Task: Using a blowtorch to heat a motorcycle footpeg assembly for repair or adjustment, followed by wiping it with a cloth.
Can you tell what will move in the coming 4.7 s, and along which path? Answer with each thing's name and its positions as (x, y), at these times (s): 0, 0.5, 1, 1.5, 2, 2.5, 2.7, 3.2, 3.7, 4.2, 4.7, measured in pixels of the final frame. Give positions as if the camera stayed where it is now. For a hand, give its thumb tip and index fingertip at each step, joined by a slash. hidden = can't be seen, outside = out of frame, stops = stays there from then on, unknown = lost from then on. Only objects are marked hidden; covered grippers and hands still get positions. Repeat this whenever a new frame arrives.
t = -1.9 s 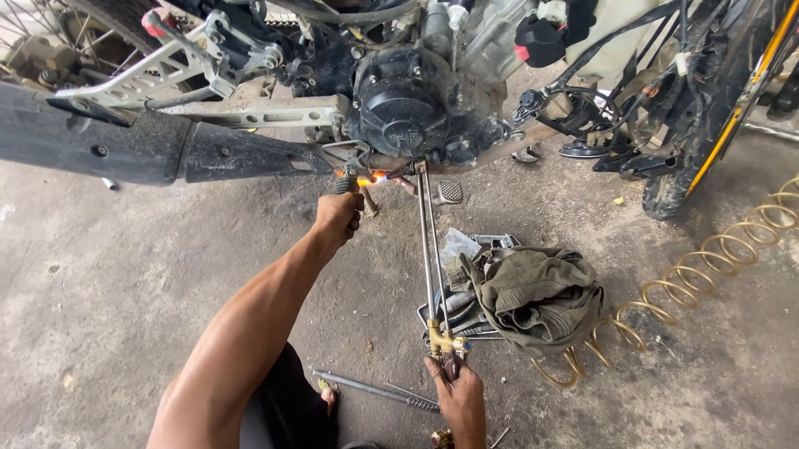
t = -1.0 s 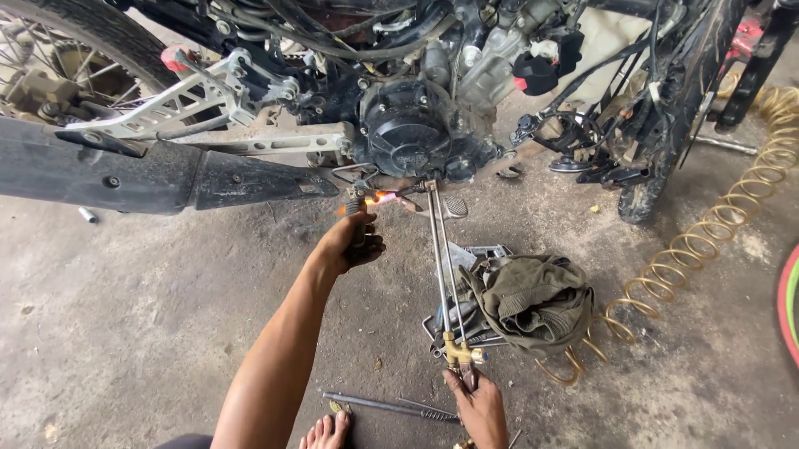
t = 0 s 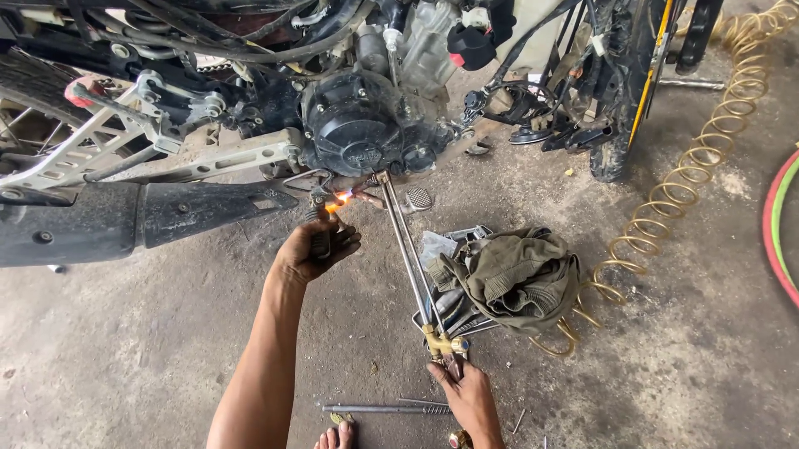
left hand: (332, 227)/(340, 225) (338, 219)/(330, 224) (338, 228)/(332, 225) (339, 228)/(333, 227) (338, 226)/(327, 227) (337, 227)/(326, 229) (338, 231)/(321, 232) (331, 236)/(322, 233) (330, 237)/(331, 233) (334, 235)/(334, 233) (338, 232)/(331, 242)
right hand: (432, 371)/(449, 391) (429, 372)/(445, 392) (431, 372)/(444, 390) (431, 372)/(445, 390) (428, 369)/(439, 386) (428, 368)/(439, 383) (429, 369)/(438, 382) (439, 367)/(444, 362) (440, 368)/(445, 360) (440, 370)/(446, 380) (441, 374)/(454, 391)

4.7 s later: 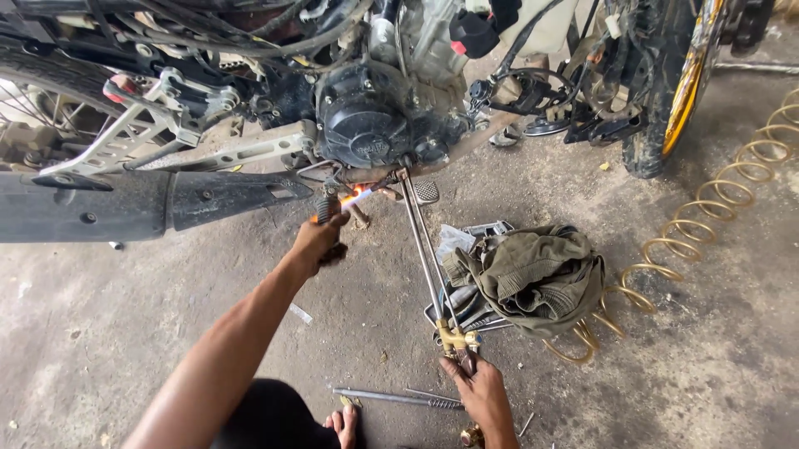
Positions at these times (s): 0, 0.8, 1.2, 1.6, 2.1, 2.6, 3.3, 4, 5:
brass and steel blowtorch: (442, 301) (442, 310) (443, 312) (435, 314) (427, 309) (433, 309) (437, 312) (432, 313) (276, 330)
left hand: (346, 219)/(340, 229) (372, 427)/(374, 402) (378, 411)/(377, 402) (342, 416)/(341, 415) (429, 416)/(437, 373) (447, 383)/(449, 358) (446, 382)/(451, 357) (442, 378)/(442, 360) (291, 408)/(283, 386)
right hand: (445, 366)/(457, 384) (440, 371)/(458, 397) (447, 373)/(456, 392) (432, 375)/(439, 389) (432, 372)/(443, 360) (442, 382)/(447, 376) (450, 384)/(450, 379) (447, 380)/(449, 374) (306, 357)/(317, 368)

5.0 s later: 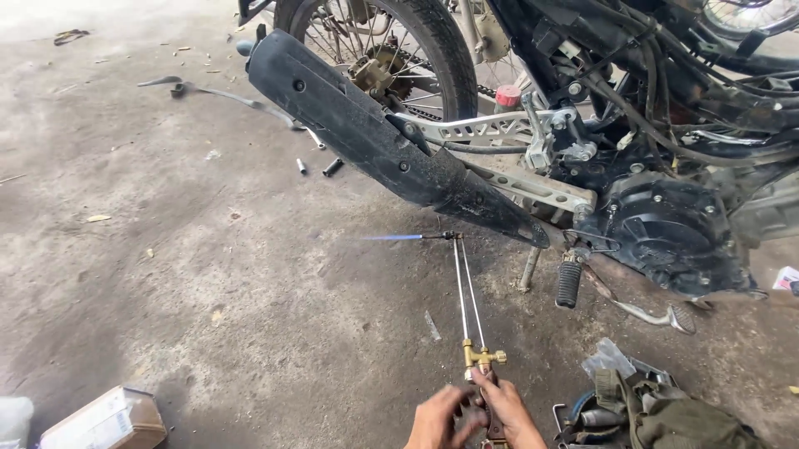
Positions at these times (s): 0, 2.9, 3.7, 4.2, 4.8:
brass and steel blowtorch: (473, 334) outside (769, 448) (763, 390) (763, 390)
left hand: (485, 416)/(480, 390) outside (582, 278)/(571, 291) (607, 261)/(584, 280) (586, 269)/(587, 272)
right hand: (472, 371)/(472, 386) outside outside unknown

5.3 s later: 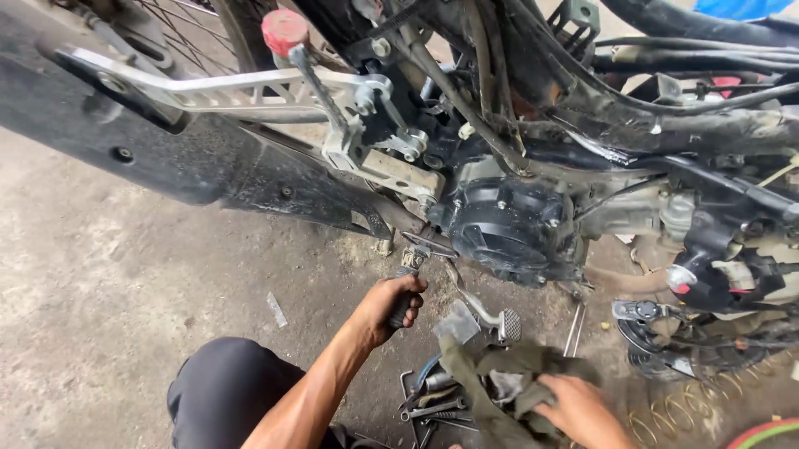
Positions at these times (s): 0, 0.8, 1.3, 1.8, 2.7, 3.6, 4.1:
olive green cloth: (512, 387) (431, 296) (426, 297) (425, 297) (432, 289) (446, 308) (448, 301)
ribbed rubber footpeg: (401, 299) (408, 308) (414, 303) (414, 305) (408, 301) (405, 317) (408, 310)
right hand: (534, 407)/(539, 378) (368, 242)/(417, 234) (399, 225)/(421, 241) (380, 243)/(400, 227) (411, 242)/(414, 227) (409, 275)/(391, 240) (409, 269)/(397, 234)

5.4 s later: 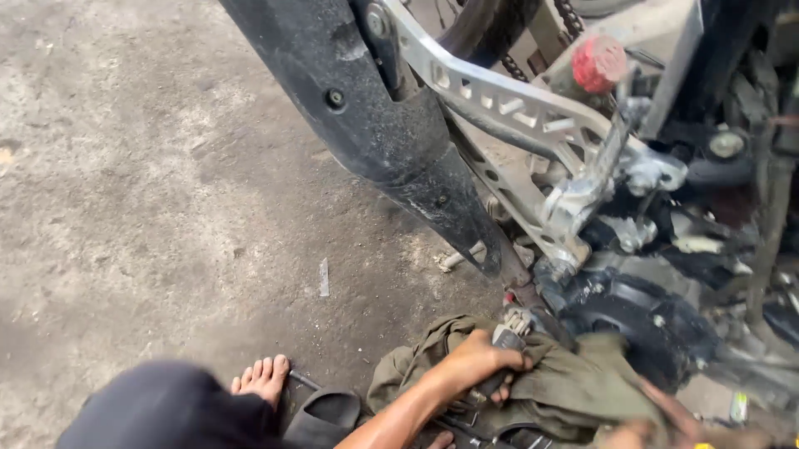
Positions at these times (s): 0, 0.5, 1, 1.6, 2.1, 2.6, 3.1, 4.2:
olive green cloth: (556, 387) (537, 430) outside (501, 448) (568, 411) (520, 360) (542, 366) (533, 391)
left hand: (530, 363)/(524, 364) (513, 326)/(525, 357) (538, 341)/(543, 362) (531, 363)/(514, 357) (529, 365)/(531, 372) (538, 358)/(546, 360) (521, 364)/(517, 370) (523, 369)/(523, 377)

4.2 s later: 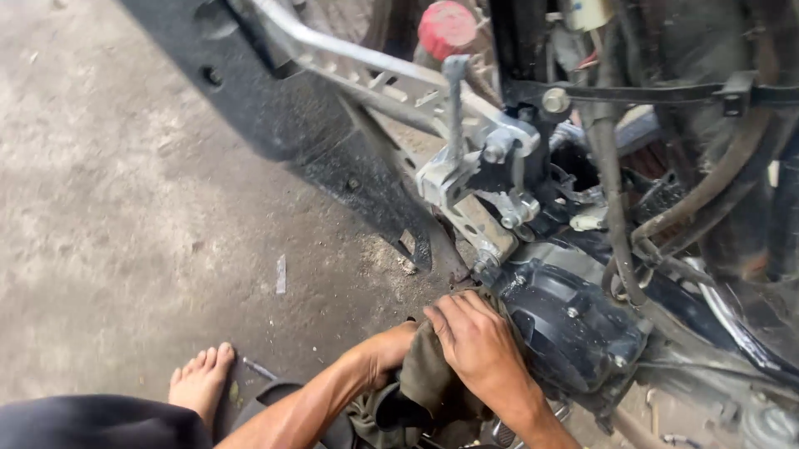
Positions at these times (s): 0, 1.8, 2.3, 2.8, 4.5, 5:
olive green cloth: (437, 374) hidden (389, 431) (379, 422) (372, 304) (372, 304)
ribbed rubber footpeg: hidden (443, 359) (449, 381) (437, 382) (430, 368) (425, 367)
left hand: (444, 357)/(446, 367) (472, 381)/(445, 361) (481, 404)/(455, 385) (457, 354)/(456, 383) (461, 346)/(462, 363) (457, 343)/(452, 356)

